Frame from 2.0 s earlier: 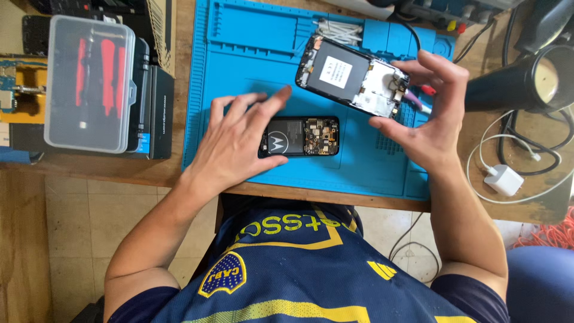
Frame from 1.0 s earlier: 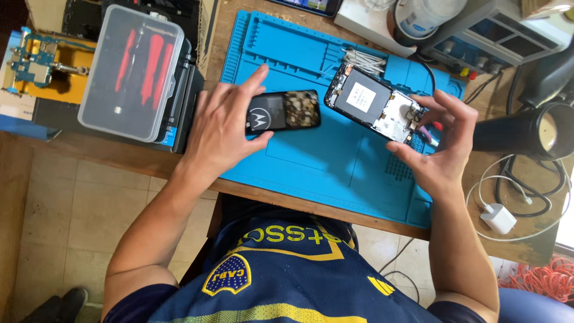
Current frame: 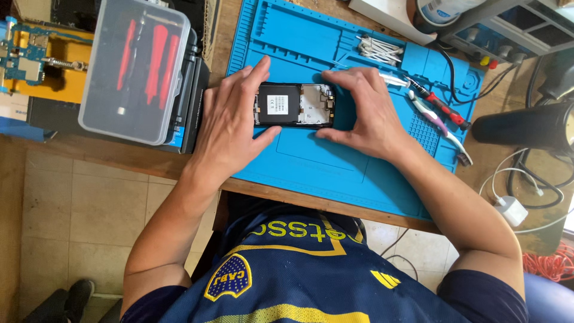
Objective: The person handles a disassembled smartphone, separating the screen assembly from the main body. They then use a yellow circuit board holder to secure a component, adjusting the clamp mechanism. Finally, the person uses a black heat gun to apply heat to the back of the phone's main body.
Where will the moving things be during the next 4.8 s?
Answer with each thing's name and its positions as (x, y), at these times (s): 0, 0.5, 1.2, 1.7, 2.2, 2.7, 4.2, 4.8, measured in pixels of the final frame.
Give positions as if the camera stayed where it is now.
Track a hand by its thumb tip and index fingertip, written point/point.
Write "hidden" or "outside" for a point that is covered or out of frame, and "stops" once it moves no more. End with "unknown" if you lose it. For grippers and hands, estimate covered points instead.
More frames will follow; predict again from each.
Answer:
phone screen assembly with white label: (294, 105) (294, 101) (303, 99) (315, 97) (375, 116) (373, 119) (385, 117) (364, 124)
left hand: (280, 137)/(264, 67) (278, 132)/(264, 65) (286, 131)/(265, 66) (311, 135)/(264, 95) (355, 173)/(346, 124) (353, 169)/(342, 117) (285, 130)/(289, 69) (265, 132)/(275, 71)
right hand: (317, 141)/(328, 78) (315, 134)/(326, 76) (333, 135)/(351, 76) (350, 141)/(349, 74) (367, 157)/(368, 101) (356, 178)/(357, 113) (406, 122)/(402, 102) (381, 127)/(386, 105)

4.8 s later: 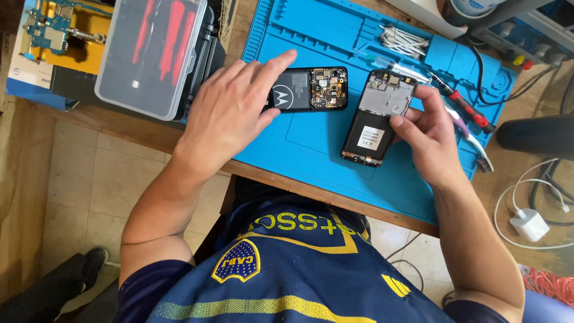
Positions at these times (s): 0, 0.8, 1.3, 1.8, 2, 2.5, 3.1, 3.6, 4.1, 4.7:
phone screen assembly with white label: (378, 118) (396, 97) (391, 102) (379, 130) (377, 137) (373, 136) (373, 137) stops
small black phone component: hidden (291, 95) (311, 91) (297, 98) (299, 95) (291, 100) (290, 100) (286, 107) stops
left hand: (276, 119)/(290, 55) (282, 106)/(305, 73) (298, 91)/(312, 69) (298, 105)/(287, 92) (299, 104)/(284, 97) (287, 89)/(288, 77) (288, 86)/(289, 82) (296, 119)/(290, 56) (301, 123)/(275, 52) (291, 133)/(282, 71)
right hand: (397, 123)/(404, 100) (405, 123)/(416, 82) (400, 123)/(411, 89) (392, 139)/(404, 94) (385, 151)/(398, 99) (384, 150)/(383, 118) (392, 142)/(391, 114) (377, 152)/(396, 102) (360, 192)/(370, 111) (370, 167)/(374, 106)

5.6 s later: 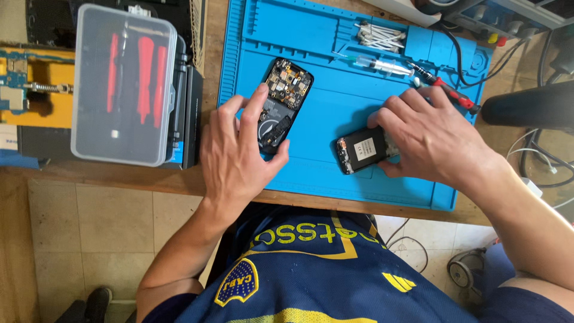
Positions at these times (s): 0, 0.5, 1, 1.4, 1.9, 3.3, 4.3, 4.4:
phone screen assembly with white label: (378, 144) (364, 110) (291, 32) (281, 32) (286, 41) stops
left hand: (283, 143)/(261, 94) (300, 154)/(265, 97) (287, 145)/(275, 113) (288, 146)/(278, 114) (290, 150)/(277, 115) (355, 182)/(353, 174) (354, 223)/(376, 186) (355, 223)/(376, 187)
right hand: (382, 172)/(380, 125) (352, 150)/(359, 85) (271, 69)/(288, 20) (259, 66)/(278, 25) (306, 86)/(312, 47) (482, 152)/(496, 140) (466, 144)/(480, 137) (468, 145)/(478, 138)

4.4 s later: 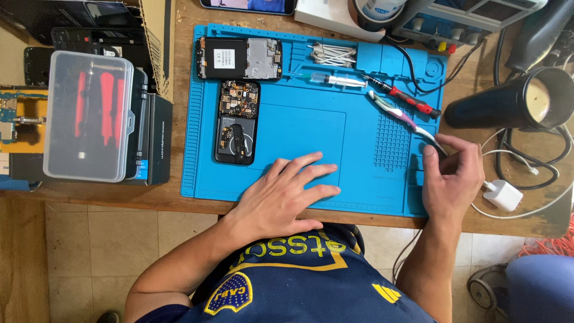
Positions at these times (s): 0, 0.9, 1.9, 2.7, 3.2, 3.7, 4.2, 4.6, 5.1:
yellow holder with clamped circuit board: (20, 120) (20, 120) (20, 120) (29, 132) (35, 135) (32, 135) (10, 138) outside (292, 189)
left hand: (321, 233)/(336, 196) (319, 220)/(333, 211) outside (70, 140)/outside (53, 135)/(49, 123) (40, 119)/(37, 116) outside outside (269, 208)/(276, 199)
right hand: (429, 150)/(440, 143) (434, 152)/(434, 151) (325, 161)/(325, 161) (315, 160)/(316, 154) (316, 159)/(317, 154) (315, 156)/(316, 153) (316, 158)/(317, 153) (312, 162)/(312, 155) (349, 195)/(282, 191)

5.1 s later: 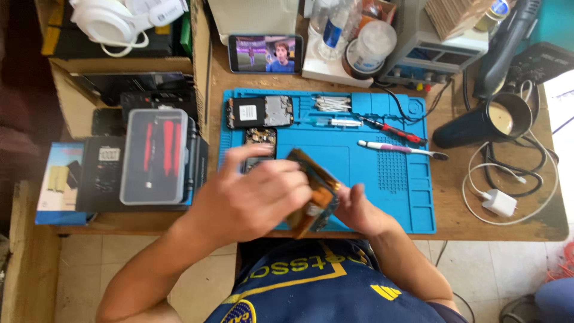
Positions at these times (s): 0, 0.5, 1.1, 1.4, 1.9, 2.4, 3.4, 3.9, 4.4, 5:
yellow holder with clamped circuit board: (314, 193) (342, 157) (317, 159) (306, 158) (309, 162) (311, 161) (300, 160) (300, 163) (295, 162) (295, 163)
left hand: (302, 197)/(305, 194) (326, 193)/(309, 148) (296, 166)/(321, 160) (286, 164)/(319, 146) (290, 172)/(324, 157) (290, 163)/(322, 163) (294, 182)/(290, 152) (294, 194)/(292, 156) (273, 197)/(285, 155) (269, 208)/(288, 156)
right hand: (361, 192)/(304, 200) (383, 169)/(333, 153) (332, 189)/(333, 148) (346, 188)/(352, 178) (322, 181)/(327, 180) (323, 183)/(328, 179) (314, 176)/(330, 184) (308, 177)/(332, 185) (308, 174)/(325, 186) (308, 176)/(330, 187)

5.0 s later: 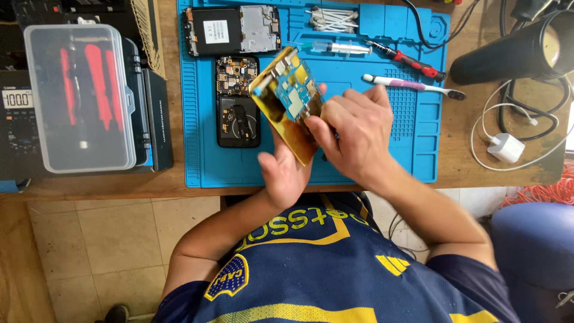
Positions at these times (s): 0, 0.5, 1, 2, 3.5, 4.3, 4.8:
yellow holder with clamped circuit board: (289, 105) (290, 100) (302, 102) (348, 99) (372, 110) (337, 114) (323, 122)
left hand: (257, 164)/(278, 94) (251, 150)/(274, 96) (248, 136)/(299, 90) (328, 115)/(310, 66) (342, 137)/(329, 145) (332, 143)/(320, 142) (328, 151)/(310, 145)
right hand: (308, 124)/(334, 136) (308, 125)/(328, 132) (309, 133)/(332, 127) (412, 111)/(324, 86) (392, 178)/(375, 96) (401, 134)/(328, 96) (387, 127)/(318, 107)

